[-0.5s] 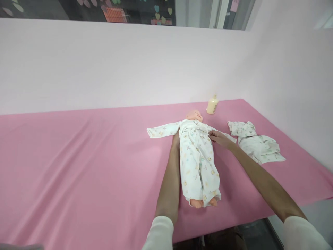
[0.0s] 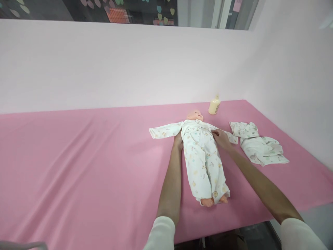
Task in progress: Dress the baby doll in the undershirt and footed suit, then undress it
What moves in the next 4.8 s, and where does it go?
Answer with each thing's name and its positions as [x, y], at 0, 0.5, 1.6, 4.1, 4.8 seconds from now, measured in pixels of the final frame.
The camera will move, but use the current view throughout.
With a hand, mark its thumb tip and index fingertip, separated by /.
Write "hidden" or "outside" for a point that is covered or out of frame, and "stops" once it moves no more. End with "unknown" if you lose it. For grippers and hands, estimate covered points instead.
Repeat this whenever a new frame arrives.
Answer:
white patterned baby shirt: [196, 126] [197, 128] [203, 134] [199, 135] [200, 136]
white patterned baby pants: [204, 167] [206, 170] [206, 174] stops
right hand: [213, 133]/[211, 134] [188, 136]/[186, 138] unknown

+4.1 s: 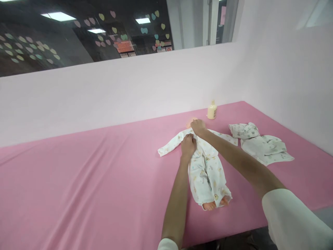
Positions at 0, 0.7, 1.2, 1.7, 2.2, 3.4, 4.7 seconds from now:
left hand: [192, 139]/[195, 136] [192, 129]/[194, 127] [191, 130]/[195, 130] [190, 131]/[194, 130] [192, 133]/[193, 129] [193, 137]/[193, 138] [172, 136]/[169, 133]
right hand: [189, 129]/[191, 127] [196, 127]/[198, 130] [198, 129]/[198, 132] [197, 134]/[196, 135] [199, 133]/[199, 136] unknown

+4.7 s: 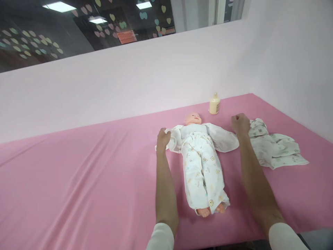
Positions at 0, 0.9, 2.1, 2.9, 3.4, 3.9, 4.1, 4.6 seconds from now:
white patterned baby shirt: [200, 136] [197, 137] hidden hidden [205, 138] [216, 138] [221, 139] [229, 143]
left hand: [169, 134]/[166, 129] [168, 133]/[169, 137] unknown
right hand: [235, 119]/[232, 120] [178, 140]/[176, 133] [174, 138]/[171, 138] [169, 139]/[169, 136] [177, 137]/[177, 133] [238, 135]/[238, 136] [241, 134]/[238, 132] [264, 132]/[263, 128]

